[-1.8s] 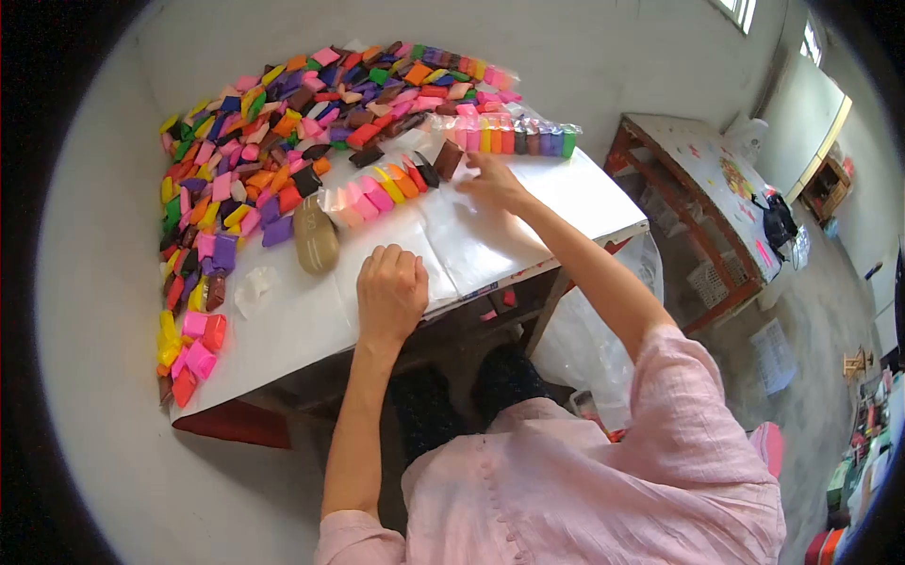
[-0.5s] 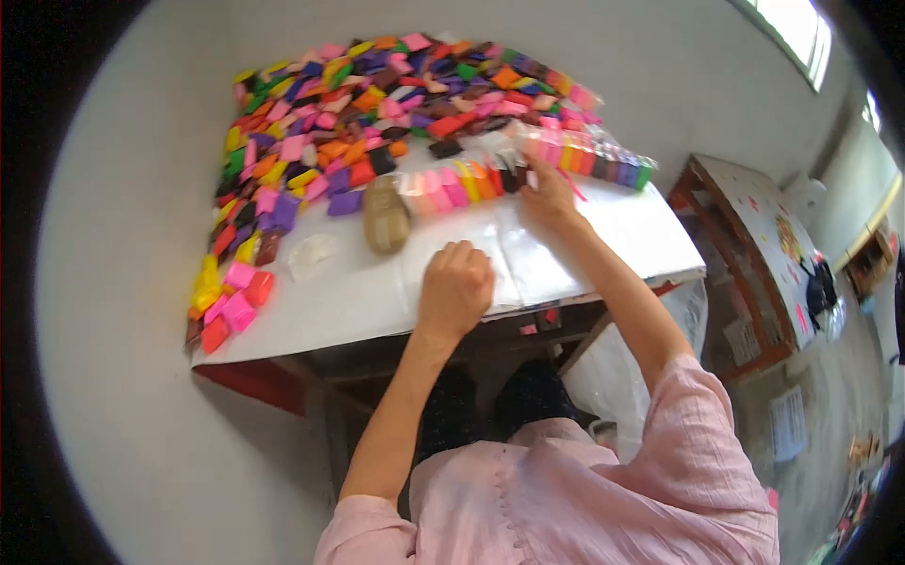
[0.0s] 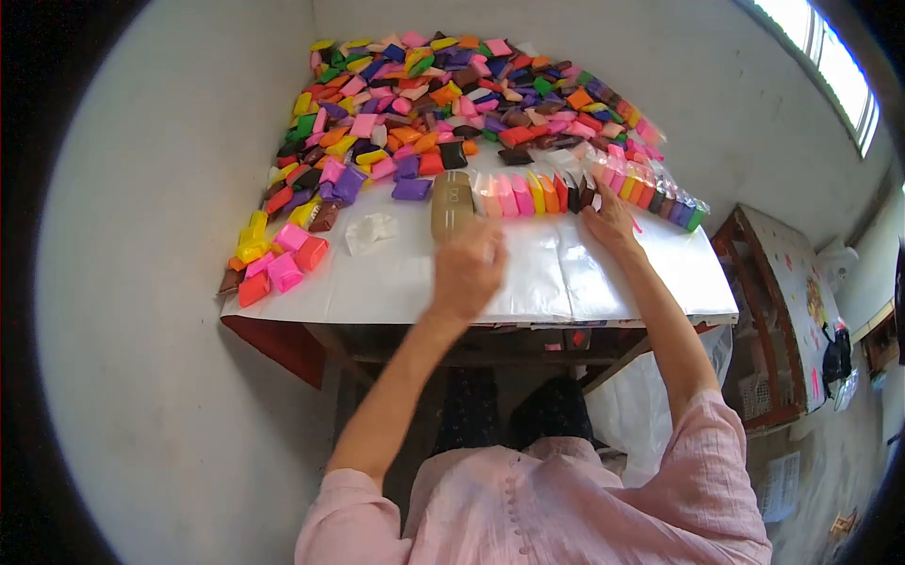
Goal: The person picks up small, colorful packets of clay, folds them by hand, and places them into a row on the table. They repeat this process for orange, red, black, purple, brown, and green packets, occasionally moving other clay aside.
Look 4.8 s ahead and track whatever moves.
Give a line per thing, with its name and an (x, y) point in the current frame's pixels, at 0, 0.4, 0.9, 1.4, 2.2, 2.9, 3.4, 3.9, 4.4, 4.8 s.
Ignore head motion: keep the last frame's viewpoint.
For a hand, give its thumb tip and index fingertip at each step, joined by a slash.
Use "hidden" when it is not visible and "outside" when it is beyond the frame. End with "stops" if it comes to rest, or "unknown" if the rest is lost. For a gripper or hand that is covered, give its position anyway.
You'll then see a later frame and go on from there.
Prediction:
purple clay packet: (348, 184) (348, 184) (360, 178) (499, 255) (548, 279) (547, 277) (549, 276) (550, 280) (540, 292) (552, 283)
left hand: (501, 241)/(498, 240) (365, 177)/(344, 163) (369, 183)/(344, 175) (504, 266)/(500, 253) (524, 296)/(519, 283) (534, 298)/(527, 294) (530, 294)/(527, 293) (527, 289)/(523, 293) (529, 295)/(525, 298) (530, 296)/(525, 296)
right hand: (589, 207)/(593, 178) (586, 207)/(588, 176) (590, 208)/(597, 179) (583, 219)/(580, 212) (562, 247)/(561, 242) (552, 295)/(567, 292) (558, 298)/(567, 290) (560, 301)/(569, 297) (540, 313)/(542, 277) (568, 305)/(582, 289)

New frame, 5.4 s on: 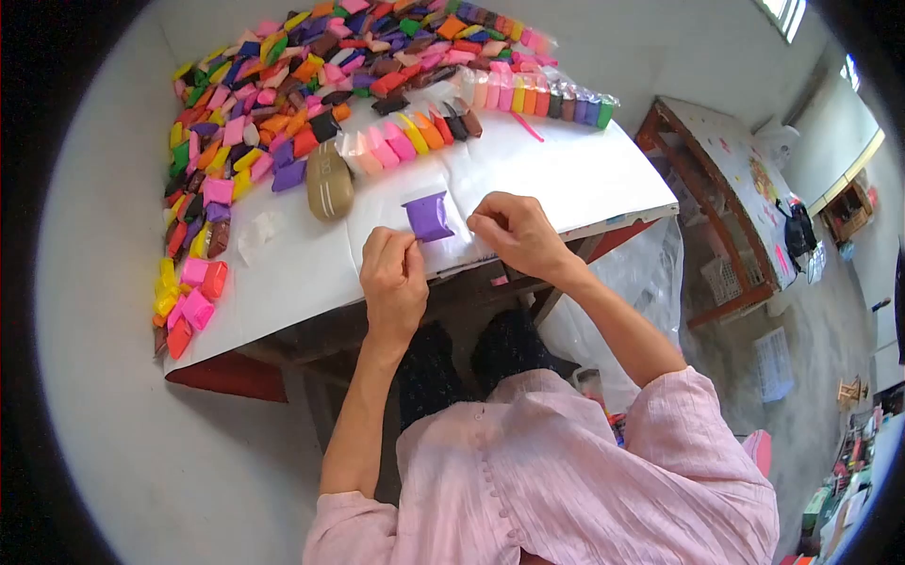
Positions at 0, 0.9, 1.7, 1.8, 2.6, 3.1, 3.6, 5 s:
purple clay packet: (428, 216) (495, 101) (481, 109) (483, 114) stops
left hand: (417, 246)/(413, 244) (431, 197)/(431, 200) (439, 198)/(440, 202) (442, 198)/(443, 202) (439, 199)/(438, 203) (435, 198)/(437, 200) (274, 207)/(278, 200) (220, 129)/(216, 111)
right hand: (471, 222)/(478, 227) (494, 117)/(491, 96) (485, 128)/(480, 103) (492, 130)/(486, 103) (489, 129)/(489, 109) (503, 145)/(506, 117) (488, 180)/(483, 170) (489, 184)/(491, 172)

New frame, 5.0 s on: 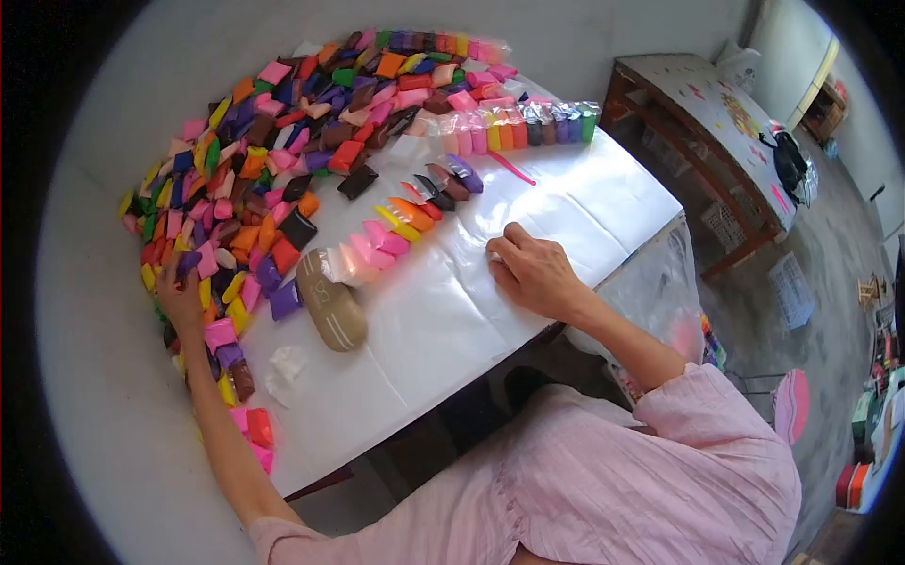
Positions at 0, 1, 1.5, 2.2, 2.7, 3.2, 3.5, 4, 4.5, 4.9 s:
purple clay packet: (188, 263) (231, 290) (229, 293) (252, 282) (259, 288) (258, 312) stops
blue clay packet: hidden hidden hidden hidden (180, 164) (180, 164) (180, 164) (180, 164) (177, 207) (177, 239)
left hand: (191, 266)/(177, 250) (238, 291)/(226, 277) (236, 291)/(231, 276) (259, 300)/(255, 277) (266, 307)/(244, 268) (261, 318)/(248, 286) (243, 301)/(232, 280) (187, 200)/(170, 185) (195, 168)/(188, 157) (188, 243)/(178, 233)

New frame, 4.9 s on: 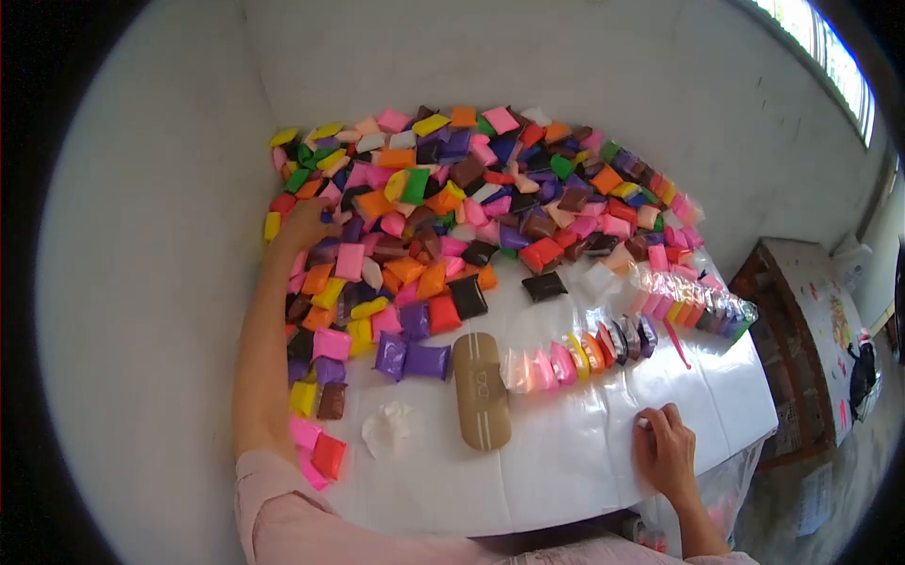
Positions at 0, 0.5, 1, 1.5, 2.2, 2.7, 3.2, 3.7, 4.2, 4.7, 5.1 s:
blue clay packet: (328, 216) (277, 217) (260, 219) (289, 232) (261, 311) (573, 447) (562, 457) (561, 458) (565, 462) (554, 469) (565, 464)
left hand: (338, 228)/(331, 210) (301, 211)/(288, 205) (270, 221)/(258, 212) (293, 240)/(288, 220) (287, 314)/(283, 302) (588, 447)/(571, 443) (531, 483)/(530, 462) (548, 484)/(544, 481) (547, 484)/(545, 492) stops
right hand: (643, 432)/(644, 420) (641, 430)/(644, 420) (641, 431)/(643, 419) (642, 430)/(644, 419) (640, 430)/(644, 421) (642, 429)/(645, 421) (595, 489)/(603, 476) (575, 478)/(585, 475) (584, 479)/(592, 477) (562, 491)/(561, 458) (588, 483)/(594, 471)

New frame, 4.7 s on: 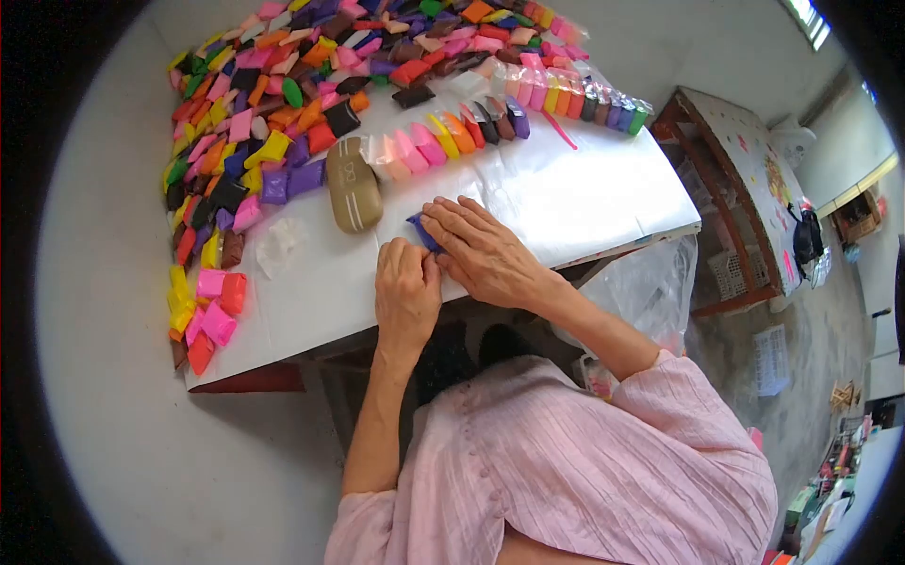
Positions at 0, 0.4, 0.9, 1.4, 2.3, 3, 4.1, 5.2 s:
blue clay packet: (426, 233) (435, 225) (436, 224) (535, 124) (532, 110) stops
green clay packet: (179, 169) (179, 169) (179, 169) (179, 169) (179, 169) (181, 171) (402, 219) (442, 232)
left hand: (431, 256)/(423, 260) (430, 255)/(423, 258) (438, 263)/(436, 266) (482, 230)/(484, 216) (469, 256)/(467, 254) (170, 197)/(166, 188) (366, 235)/(373, 227) (432, 267)/(429, 264)
right hand: (442, 261)/(427, 217) (466, 245)/(468, 228) (465, 237)/(481, 233) (523, 144)/(527, 131) (537, 125)/(534, 111) (544, 192)/(537, 171) (543, 191)/(536, 170) (468, 261)/(478, 258)

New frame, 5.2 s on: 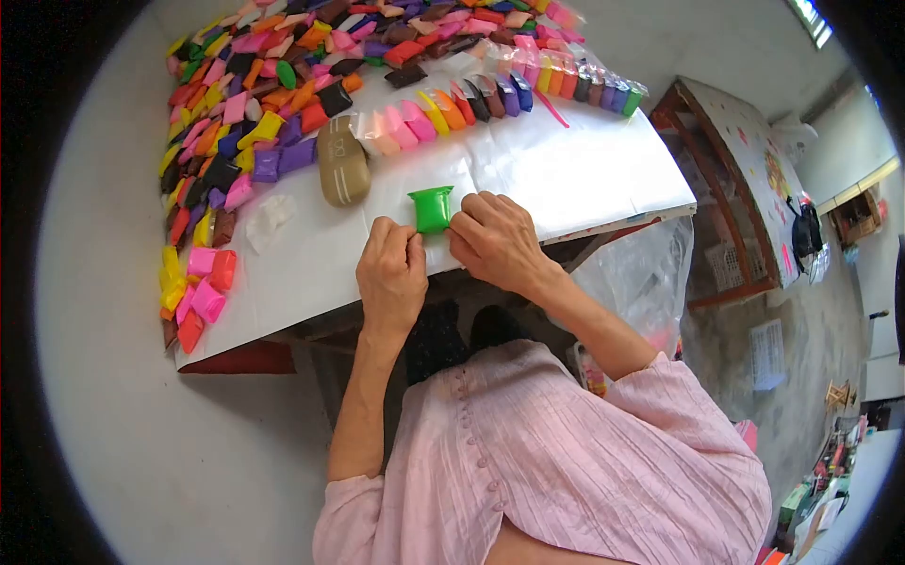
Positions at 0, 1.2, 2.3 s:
green clay packet: (431, 209) (414, 217) (528, 133)
left hand: (417, 239)/(415, 236) (418, 243)/(414, 241) (493, 203)/(504, 183)
right hand: (454, 234)/(464, 229) (433, 247)/(412, 201) (509, 153)/(515, 142)

